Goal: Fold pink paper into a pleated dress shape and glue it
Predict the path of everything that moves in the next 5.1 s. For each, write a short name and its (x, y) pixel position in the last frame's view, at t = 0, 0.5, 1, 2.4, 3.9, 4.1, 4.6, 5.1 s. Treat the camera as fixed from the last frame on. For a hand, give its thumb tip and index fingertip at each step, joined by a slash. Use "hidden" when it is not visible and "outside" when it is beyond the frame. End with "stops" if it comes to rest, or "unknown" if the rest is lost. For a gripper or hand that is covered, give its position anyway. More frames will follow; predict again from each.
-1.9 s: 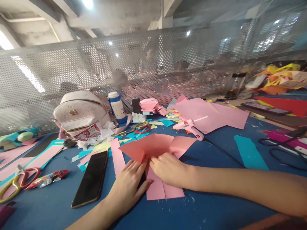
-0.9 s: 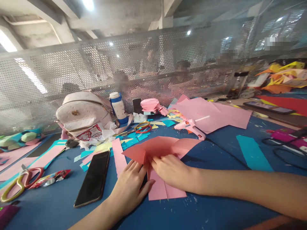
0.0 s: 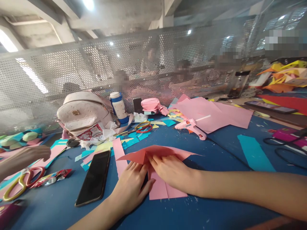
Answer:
left hand: (152, 178)/(151, 170) (152, 178)/(151, 171) (152, 178)/(151, 172) (152, 178)/(153, 171) (146, 171)/(147, 152) (146, 169)/(148, 150) (144, 170)/(153, 165) (146, 172)/(146, 178)
right hand: (162, 165)/(153, 158) (163, 164)/(158, 164) (162, 164)/(154, 160) (163, 163)/(156, 161) (162, 164)/(157, 164) (162, 163)/(157, 163) (163, 168)/(163, 171) (160, 163)/(156, 165)

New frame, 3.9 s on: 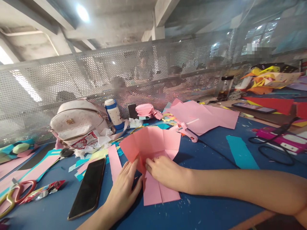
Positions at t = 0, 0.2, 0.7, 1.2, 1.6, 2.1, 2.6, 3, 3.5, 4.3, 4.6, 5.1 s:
pink folded paper dress: (154, 155) (154, 155) (153, 155) (153, 154) (154, 155) (156, 155) (154, 154) (154, 155) (155, 158) stops
left hand: (139, 176)/(140, 157) (139, 174)/(141, 155) (138, 176)/(147, 170) (140, 177)/(140, 183) (141, 183)/(149, 173) (150, 190)/(149, 171) (150, 190)/(153, 182) (149, 188)/(151, 176) (155, 195)/(153, 169) (159, 199)/(158, 171) stops
right hand: (156, 168)/(151, 168) (155, 168)/(151, 168) (157, 173)/(157, 175) (153, 168)/(150, 170) (155, 171)/(154, 174) (155, 172)/(156, 176) (153, 171)/(154, 175) (158, 174)/(157, 178) (179, 177)/(163, 163) (171, 178)/(166, 163) (169, 173)/(164, 158) (175, 170)/(163, 160)

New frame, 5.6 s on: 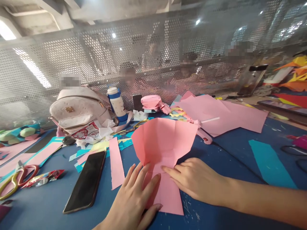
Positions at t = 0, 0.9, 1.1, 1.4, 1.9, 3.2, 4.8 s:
pink folded paper dress: (162, 159) (153, 162) (154, 164) (156, 165) (158, 164) (152, 159) (151, 157)
pink hot glue gun: (200, 129) (200, 129) (200, 129) (200, 129) (196, 128) (187, 156) hidden
left hand: (156, 202)/(160, 175) (159, 201)/(166, 191) (161, 203)/(165, 192) (159, 201)/(165, 191) (169, 203)/(170, 179) (159, 184)/(160, 175) (162, 185)/(161, 173)
right hand: (179, 178)/(165, 170) (178, 172)/(164, 168) (196, 165)/(182, 160) (214, 136)/(214, 136) (198, 136)/(196, 134) (188, 161)/(187, 166) unknown

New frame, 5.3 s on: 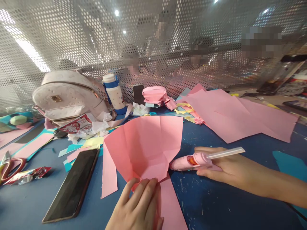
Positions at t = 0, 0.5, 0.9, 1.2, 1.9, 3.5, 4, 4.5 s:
pink folded paper dress: (150, 165) (148, 165) (149, 166) (150, 167) (150, 174) stops
pink hot glue gun: (196, 162) (195, 169) (196, 171) (195, 175) (186, 193) (201, 205) (191, 184) (191, 184)
left hand: (161, 206)/(161, 187) (162, 206)/(161, 187) (156, 200)/(161, 191) (159, 210)/(158, 191) (156, 226)/(157, 219) (151, 229)/(157, 210) outside/(155, 210) outside/(161, 208)
right hand: (195, 168)/(203, 175) (195, 173)/(205, 177) (197, 181)/(208, 185) (196, 184)/(204, 189) (187, 204)/(196, 202) (206, 221)/(198, 214) (190, 194)/(171, 182) (192, 193)/(171, 185)

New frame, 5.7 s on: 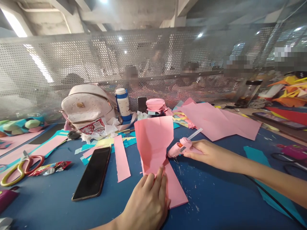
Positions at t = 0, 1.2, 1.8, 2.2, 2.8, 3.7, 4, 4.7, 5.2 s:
pink hot glue gun: (184, 148) (188, 159) (185, 151) (188, 153) (193, 156) (185, 162) (185, 161) (194, 158) (190, 156)
left hand: (168, 195)/(168, 175) (170, 194)/(167, 174) (169, 194)/(167, 175) (169, 194)/(167, 175) (168, 192)/(167, 175) (165, 194)/(167, 180) (164, 194)/(167, 182) stops
right hand: (183, 151)/(174, 154) (188, 164)/(174, 161) (186, 157)/(176, 155) unknown

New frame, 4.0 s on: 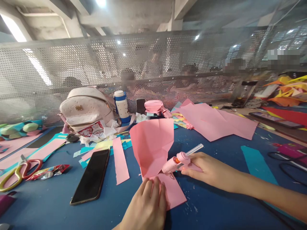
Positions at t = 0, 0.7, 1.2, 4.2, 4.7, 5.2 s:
pink folded paper dress: (154, 159) (154, 159) (154, 159) (154, 160) (155, 161) (152, 152)
pink hot glue gun: (180, 162) (188, 159) (185, 157) (201, 137) stops
right hand: (182, 167)/(168, 168) (189, 165)/(176, 163) (185, 161)/(175, 160) unknown

